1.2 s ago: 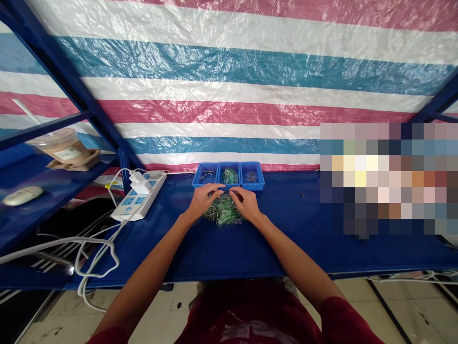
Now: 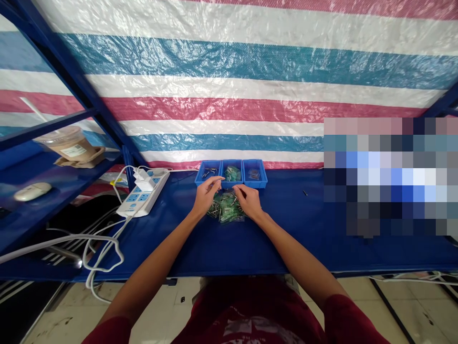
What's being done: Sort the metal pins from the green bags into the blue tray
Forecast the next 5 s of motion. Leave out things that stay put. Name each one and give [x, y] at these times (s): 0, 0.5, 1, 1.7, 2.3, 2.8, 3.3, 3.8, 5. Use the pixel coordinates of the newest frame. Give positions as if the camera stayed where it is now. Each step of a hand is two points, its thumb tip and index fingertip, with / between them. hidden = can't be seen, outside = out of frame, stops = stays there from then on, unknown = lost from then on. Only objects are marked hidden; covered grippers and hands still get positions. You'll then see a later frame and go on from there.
small metal pin: [223, 183] [228, 191] [228, 190] [225, 185] [209, 173] hidden hidden hidden hidden
small green plastic bag: hidden hidden hidden hidden hidden hidden hidden [226, 204] [223, 193]
left hand: [221, 182]/[224, 180] [227, 187]/[228, 185] [228, 188]/[228, 184] [224, 184]/[225, 185] [206, 177]/[208, 174] [225, 192]/[226, 191] [230, 223]/[230, 205] [228, 211]/[224, 213] [220, 185]/[219, 188]
right hand: [234, 188]/[231, 190] [231, 192]/[229, 192] [230, 193]/[229, 195] [234, 188]/[231, 191] [235, 188]/[232, 191] [237, 186]/[234, 189] [239, 185]/[236, 189] [239, 186]/[236, 189] [228, 195]/[228, 192]

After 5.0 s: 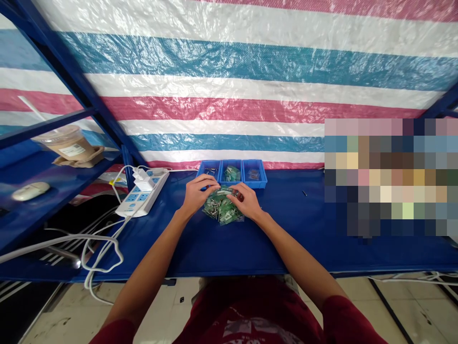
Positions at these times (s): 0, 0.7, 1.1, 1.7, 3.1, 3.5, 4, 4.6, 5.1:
left hand: [220, 185]/[219, 188] [228, 191]/[225, 191] [228, 189]/[225, 192] [228, 190]/[221, 197] [225, 191]/[222, 195] [222, 184]/[226, 179] [227, 190]/[224, 196] [228, 191]/[228, 186] [225, 186]/[223, 181]
right hand: [228, 195]/[227, 192] [233, 189]/[230, 189] [232, 191]/[234, 197] [229, 193]/[233, 198] [237, 191]/[227, 185] [237, 188]/[233, 188] [230, 192]/[230, 192] [230, 192]/[238, 201] [231, 191]/[233, 197]

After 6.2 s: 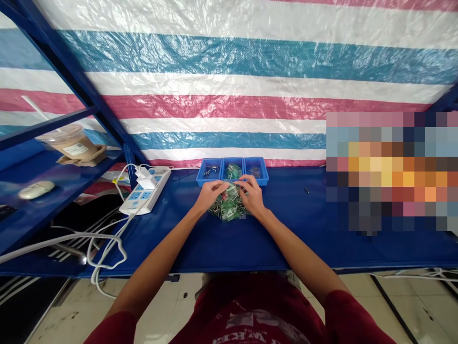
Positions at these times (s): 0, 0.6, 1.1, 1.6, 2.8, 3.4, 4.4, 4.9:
small green plastic bag: [231, 190] [230, 185] [232, 186] [246, 203] hidden hidden hidden hidden
small green plastic bag: hidden hidden hidden hidden [230, 198] [231, 191] [232, 185] [228, 189]
left hand: [228, 184]/[228, 191] [227, 185]/[224, 178] [228, 184]/[229, 184] [216, 176]/[220, 180] [233, 199]/[228, 202] [227, 188]/[224, 193] [229, 187]/[229, 183] [228, 186]/[223, 194]
right hand: [239, 188]/[232, 185] [241, 186]/[232, 178] [237, 186]/[234, 188] [231, 197]/[237, 201] [243, 185]/[240, 188] [241, 185]/[239, 189] [238, 184]/[235, 184] [235, 190]/[227, 187]

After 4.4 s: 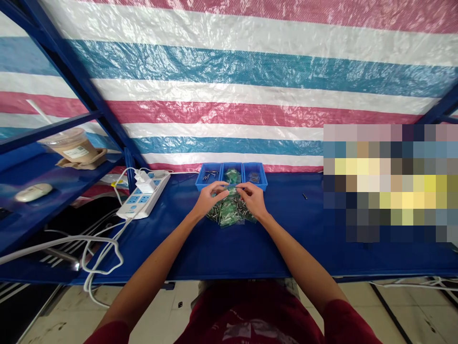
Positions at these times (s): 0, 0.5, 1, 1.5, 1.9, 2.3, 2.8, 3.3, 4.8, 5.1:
left hand: [229, 192]/[229, 188] [228, 191]/[222, 198] [228, 192]/[231, 185] [228, 191]/[226, 192] [226, 190]/[222, 198] [227, 190]/[229, 189] [228, 191]/[228, 191] [225, 187]/[224, 179] [222, 184]/[222, 193] [227, 190]/[222, 194]

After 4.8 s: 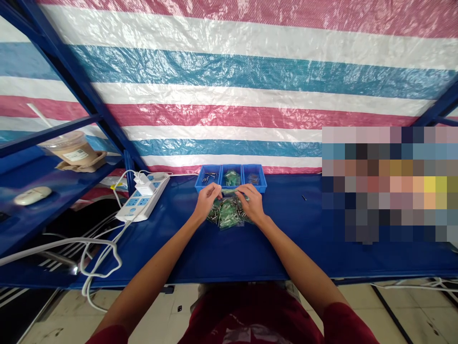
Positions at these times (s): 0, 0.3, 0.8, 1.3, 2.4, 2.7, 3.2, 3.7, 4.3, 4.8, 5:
small green plastic bag: [228, 193] [230, 193] [228, 192] [245, 210] hidden hidden hidden hidden hidden hidden hidden
left hand: [221, 186]/[222, 194] [226, 192]/[221, 195] [217, 183]/[223, 189] [212, 181]/[217, 187] [229, 199]/[230, 200] [229, 195]/[229, 196] [228, 191]/[228, 193] [226, 190]/[226, 185] [224, 189]/[218, 187] [223, 187]/[227, 191] [228, 194]/[228, 193]
right hand: [237, 192]/[233, 193] [235, 192]/[233, 191] [236, 191]/[234, 194] [239, 185]/[238, 182] [241, 192]/[238, 195] [239, 192]/[237, 195] [234, 195]/[232, 195] [238, 190]/[237, 191] [236, 195]/[228, 188] [236, 193]/[231, 193] [233, 193]/[233, 194]

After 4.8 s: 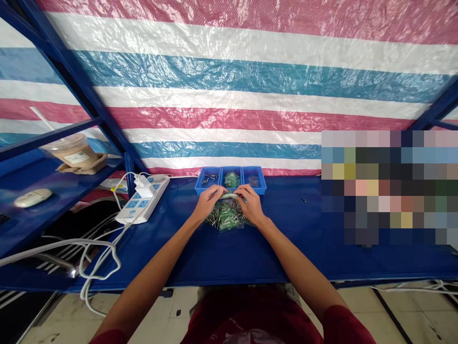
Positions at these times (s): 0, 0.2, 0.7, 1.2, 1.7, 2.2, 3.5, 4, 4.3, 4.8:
left hand: [223, 189]/[227, 193] [228, 196]/[228, 195] [229, 199]/[225, 193] [226, 193]/[223, 188] [224, 190]/[227, 193] [221, 189]/[222, 188] [222, 206]/[222, 206] [222, 202]/[223, 204] [227, 197]/[227, 198] [229, 199]/[227, 195]
right hand: [236, 195]/[231, 195] [233, 195]/[233, 196] [234, 194]/[234, 197] [238, 195]/[230, 186] [236, 194]/[232, 194] [232, 197]/[233, 200] [233, 194]/[234, 179] [233, 195]/[230, 188] [233, 195]/[231, 198] [232, 196]/[231, 202]

